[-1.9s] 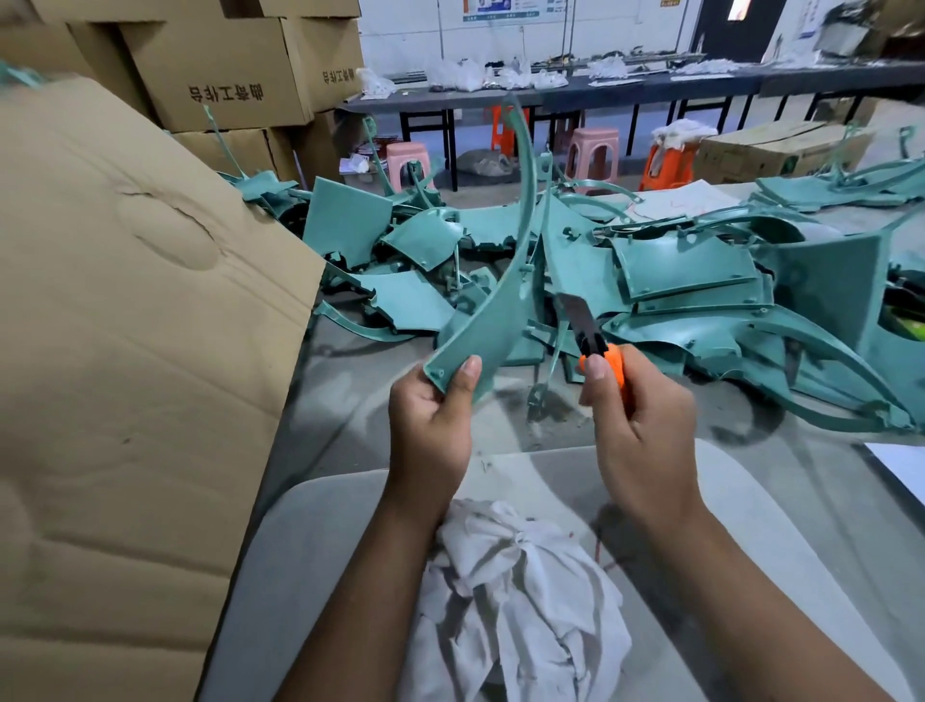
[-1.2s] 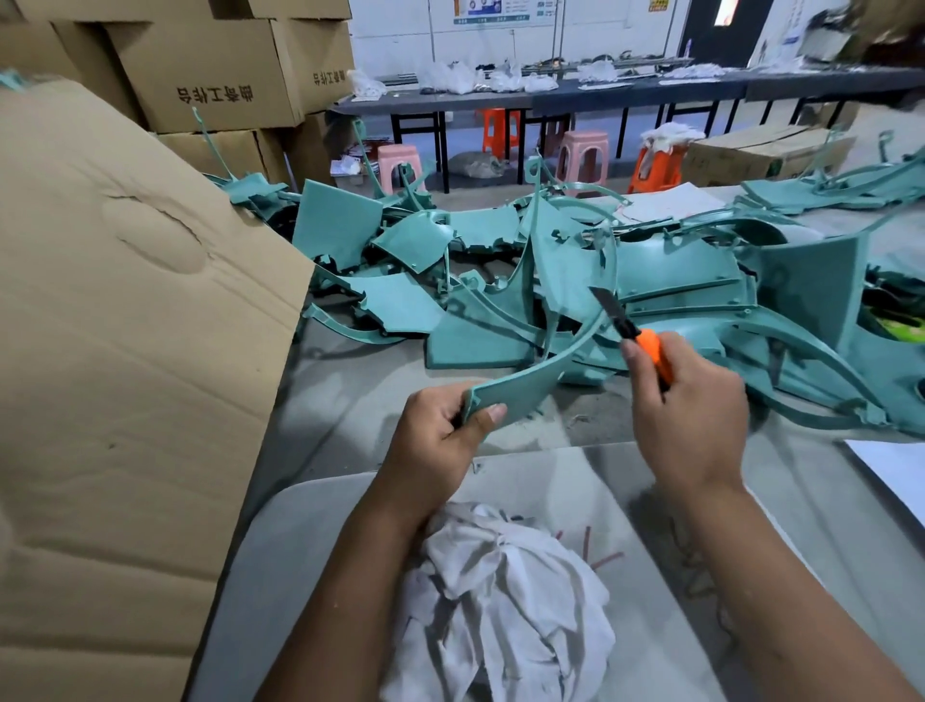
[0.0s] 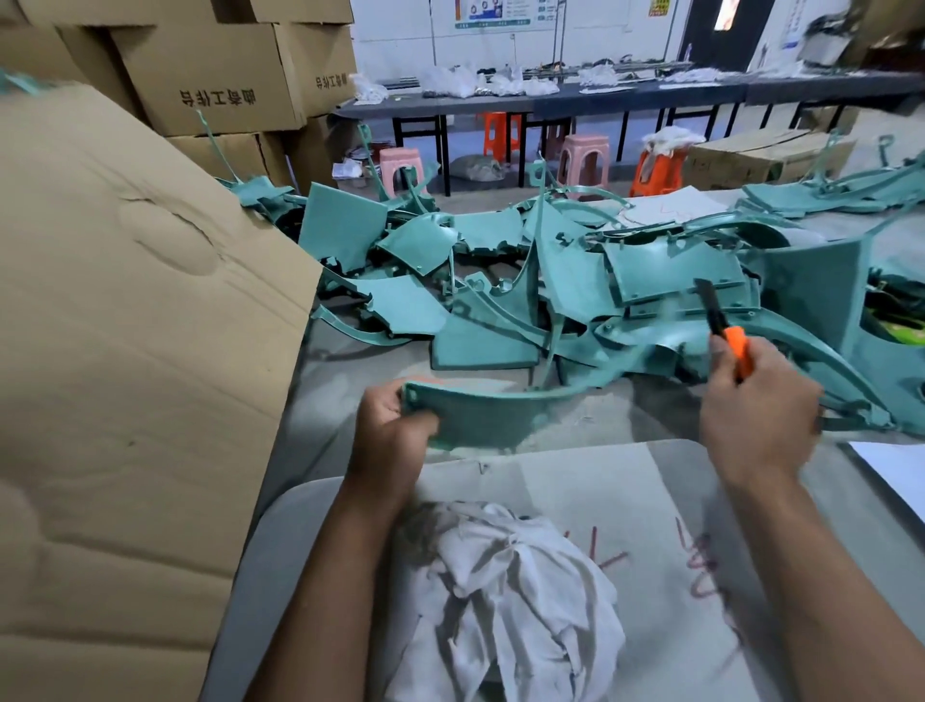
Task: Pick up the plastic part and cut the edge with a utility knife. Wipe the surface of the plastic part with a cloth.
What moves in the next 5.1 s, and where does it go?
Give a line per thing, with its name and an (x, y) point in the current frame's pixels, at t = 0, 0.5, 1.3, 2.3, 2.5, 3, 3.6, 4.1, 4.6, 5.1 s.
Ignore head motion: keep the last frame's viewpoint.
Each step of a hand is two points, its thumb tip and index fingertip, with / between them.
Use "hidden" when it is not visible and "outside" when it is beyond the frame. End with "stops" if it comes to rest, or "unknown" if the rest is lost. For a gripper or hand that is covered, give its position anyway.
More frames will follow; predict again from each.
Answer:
teal plastic part with curved arm: (488, 414) (423, 406) (413, 384) (530, 325) (533, 366) (585, 385) (512, 434) (521, 419) (536, 410) (468, 370)
orange utility knife: (737, 350) (583, 380) (713, 433) stops
white cloth: (506, 605) (506, 605) (506, 605) (540, 367) (570, 356) (660, 322) (559, 387) (540, 373) (589, 365) (546, 391)
left hand: (440, 424)/(469, 404) (374, 422)/(372, 409) (360, 392)/(375, 387) (517, 412)/(534, 373) (501, 441)/(521, 347) (528, 420)/(584, 379) (525, 418)/(528, 411) (501, 387)/(508, 409) (513, 383)/(515, 380) (442, 367)/(456, 355)
right hand: (722, 336)/(724, 373) (570, 373)/(587, 403) (515, 468)/(494, 437) (544, 381)/(531, 384) (565, 377)/(568, 416) (643, 338)/(626, 347) (538, 403)/(542, 347) (552, 382)/(560, 367) (612, 366)/(620, 356) (570, 379)/(555, 355)

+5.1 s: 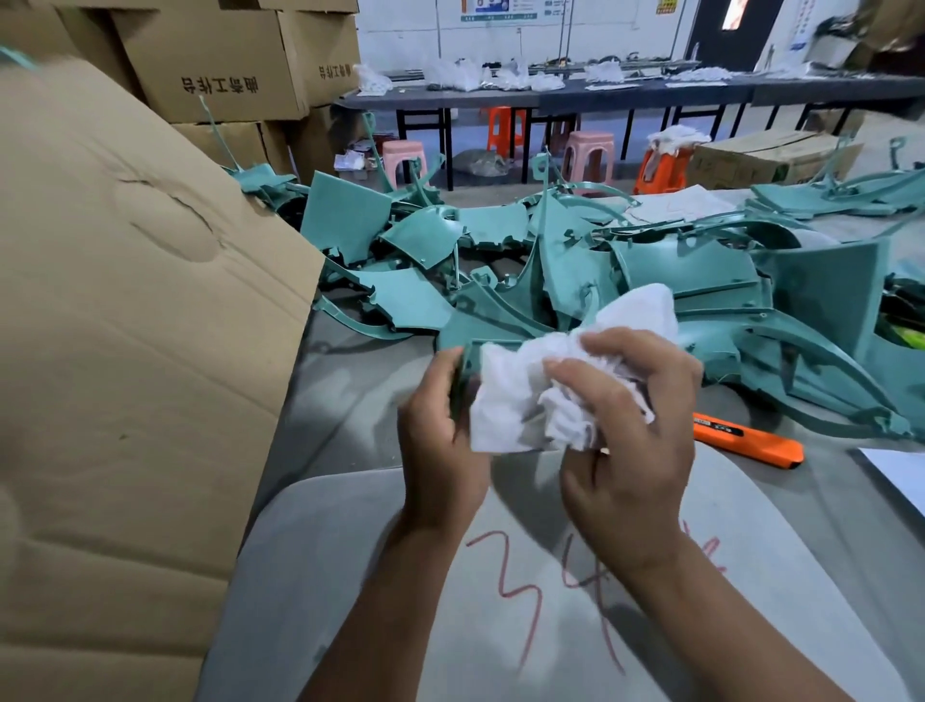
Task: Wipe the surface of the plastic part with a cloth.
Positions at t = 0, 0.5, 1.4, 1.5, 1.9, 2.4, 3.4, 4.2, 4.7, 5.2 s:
teal plastic part with curved arm: (474, 365) (492, 417) (490, 409) (480, 415) (448, 402) (516, 407) (520, 413) (481, 391) (490, 421) (497, 427)
white cloth: (556, 388) (539, 425) (602, 365) (638, 351) (705, 356) (587, 370) (591, 385) (561, 381) (558, 459) (555, 437)
left hand: (447, 361)/(462, 349) (536, 412)/(513, 426) (482, 408)/(479, 394) (469, 403)/(466, 390) (433, 376)/(429, 354) (490, 374)/(482, 376) (509, 373)/(496, 372) (454, 356)/(455, 351) (487, 386)/(517, 407) (488, 386)/(489, 380)
right hand: (581, 377)/(567, 351) (515, 426)/(510, 360) (596, 388)/(589, 352) (630, 375)/(626, 341) (701, 361)/(705, 331) (597, 358)/(553, 352) (579, 369)/(560, 361) (582, 351)/(533, 364) (529, 424)/(537, 444) (532, 395)/(533, 429)

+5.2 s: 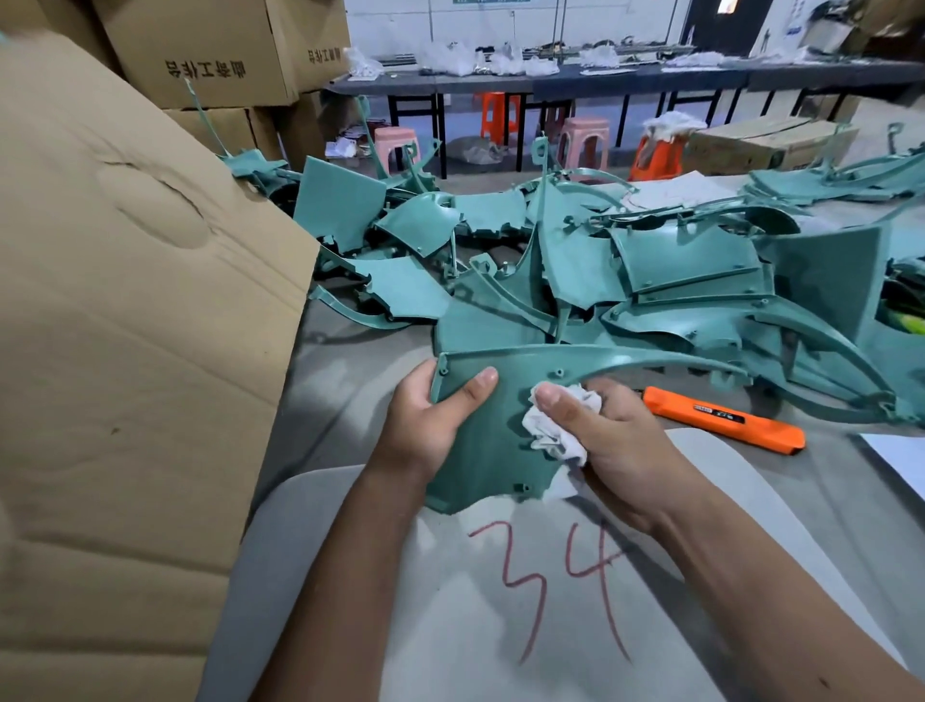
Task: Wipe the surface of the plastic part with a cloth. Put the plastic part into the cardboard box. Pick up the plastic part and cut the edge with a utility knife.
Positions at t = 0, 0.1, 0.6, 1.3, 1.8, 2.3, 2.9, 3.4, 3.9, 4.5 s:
teal plastic part with curved arm: (499, 417) (506, 420) (492, 386) (472, 367) (457, 356) (405, 340) (465, 136) hidden outside hidden
white cloth: (561, 426) (569, 429) (568, 383) (532, 403) (535, 386) (510, 448) (566, 503) stops
left hand: (489, 375)/(490, 369) (494, 375)/(501, 371) (464, 352)/(465, 344) (448, 343)/(461, 344) (433, 354)/(471, 354) (386, 351)/(429, 367) (338, 120)/(372, 125) unknown
right hand: (536, 384)/(535, 418) (538, 388)/(548, 432) (568, 349)/(509, 357) (537, 357)/(507, 394) (517, 376)/(502, 361) (483, 440)/(524, 473) (500, 208)/(522, 239) unknown

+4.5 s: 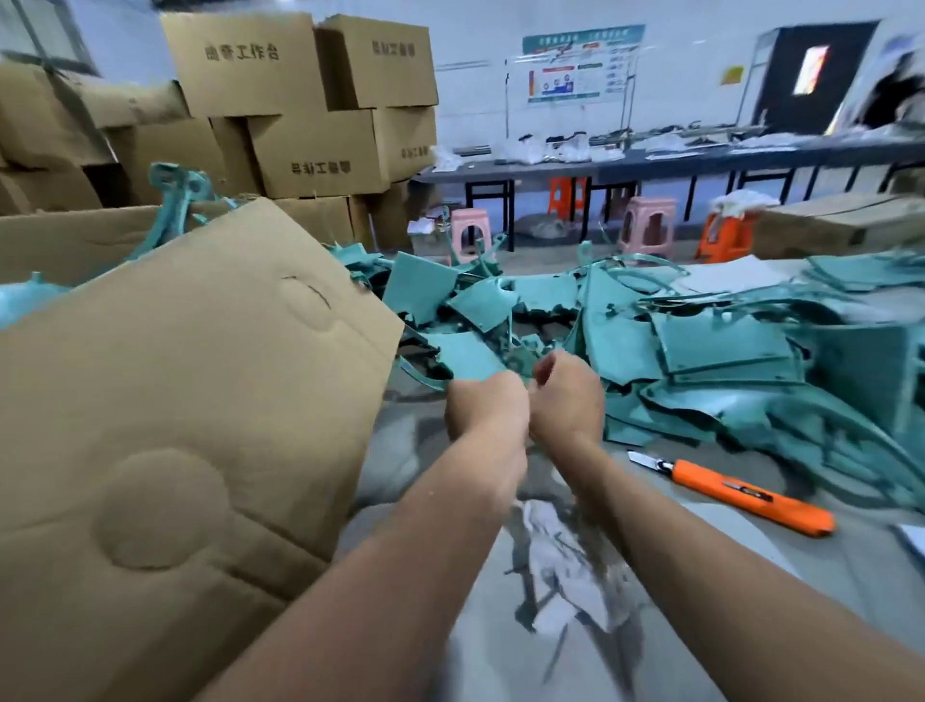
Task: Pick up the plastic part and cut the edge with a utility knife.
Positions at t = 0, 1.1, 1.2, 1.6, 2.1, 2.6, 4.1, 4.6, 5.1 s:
orange utility knife: (743, 494) (743, 494) (743, 494) (723, 465) (618, 512) (622, 464) (637, 428) (567, 459) (706, 423)
teal plastic part with curved arm: (622, 336) (621, 328) (606, 322) (500, 425) (528, 461) (522, 425) (527, 414) (513, 410) (506, 406)
left hand: (504, 392)/(493, 393) (589, 292)/(598, 304) (587, 288)/(578, 287) (496, 387)/(488, 377) (517, 469)/(502, 410) (483, 426)/(478, 388) (502, 422)/(503, 410) (495, 417)/(495, 407) (479, 415)/(479, 392)
right hand: (537, 384)/(534, 380) (660, 380)/(675, 387) (680, 384)/(670, 405) (689, 445)/(714, 442) (576, 473)/(579, 509) (571, 457)/(594, 454) (615, 419)/(629, 450) (550, 451)/(570, 475) (697, 411)/(696, 445)

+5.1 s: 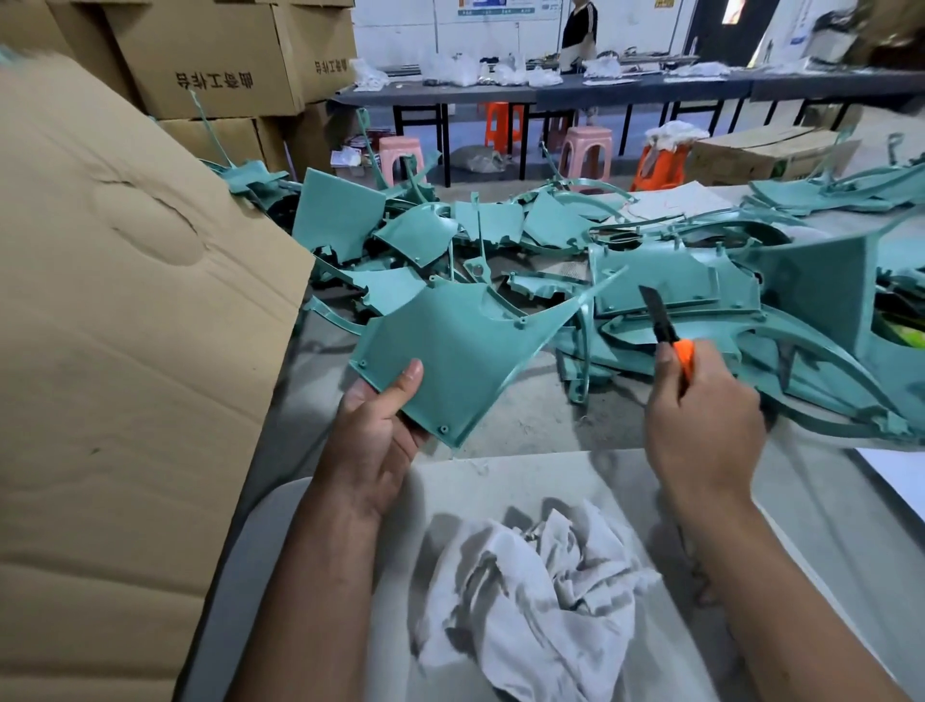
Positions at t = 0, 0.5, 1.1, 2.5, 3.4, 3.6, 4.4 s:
orange utility knife: (682, 358) (527, 422) (713, 356) (621, 396) (579, 418) (609, 388) (549, 421)
teal plastic part with curved arm: (451, 352) (461, 354) (456, 366) (468, 415) (464, 420) (468, 418) (439, 421)
left hand: (418, 366)/(417, 336) (434, 369)/(436, 353) (425, 391)/(423, 346) (403, 403)/(425, 412) (413, 406)/(432, 420) (415, 409)/(435, 421) (394, 403)/(402, 414)
right hand: (670, 345)/(668, 383) (503, 419)/(526, 436) (698, 344)/(702, 362) (629, 406)/(604, 362) (566, 415)/(546, 399) (608, 389)/(597, 376) (551, 438)/(519, 410)

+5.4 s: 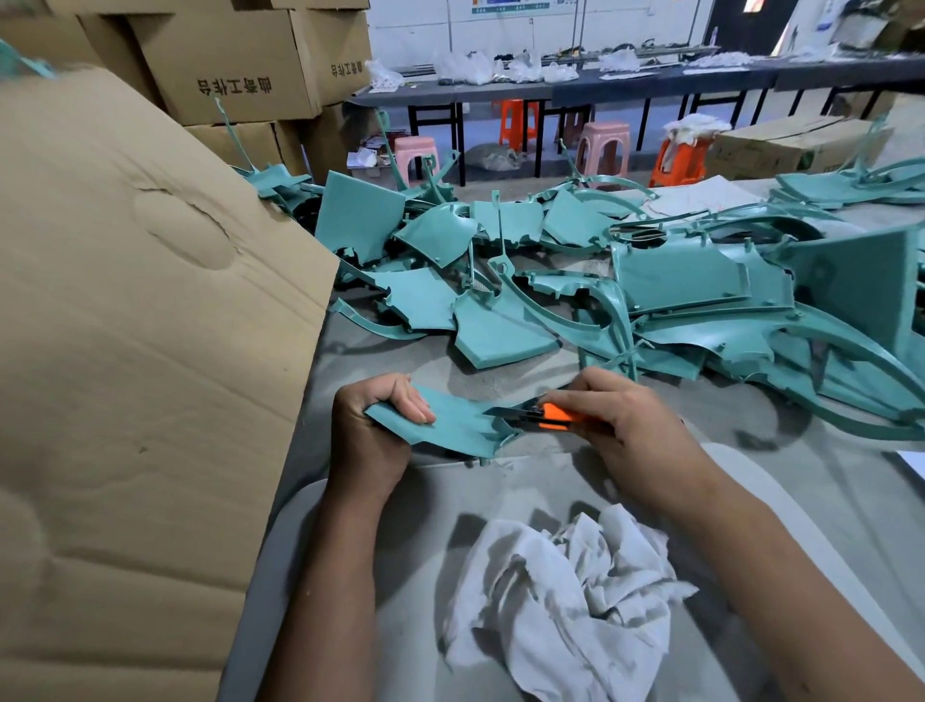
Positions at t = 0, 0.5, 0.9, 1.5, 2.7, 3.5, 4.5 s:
orange utility knife: (567, 418) (586, 413) (566, 422) (573, 416) (566, 423) (560, 387) (636, 358)
teal plastic part with curved arm: (455, 421) (457, 417) (455, 407) (458, 404) (446, 398) (487, 377) (524, 378)
left hand: (413, 417)/(431, 387) (409, 408)/(426, 399) (401, 394)/(419, 400) (408, 401)/(421, 403) (401, 399)/(418, 390) (492, 380)/(479, 403) (515, 383)/(510, 390)
right hand: (573, 419)/(538, 402) (589, 413)/(558, 394) (568, 418)/(549, 411) (574, 416)/(557, 416) (564, 428)/(539, 410) (569, 391)/(549, 345) (646, 370)/(638, 326)

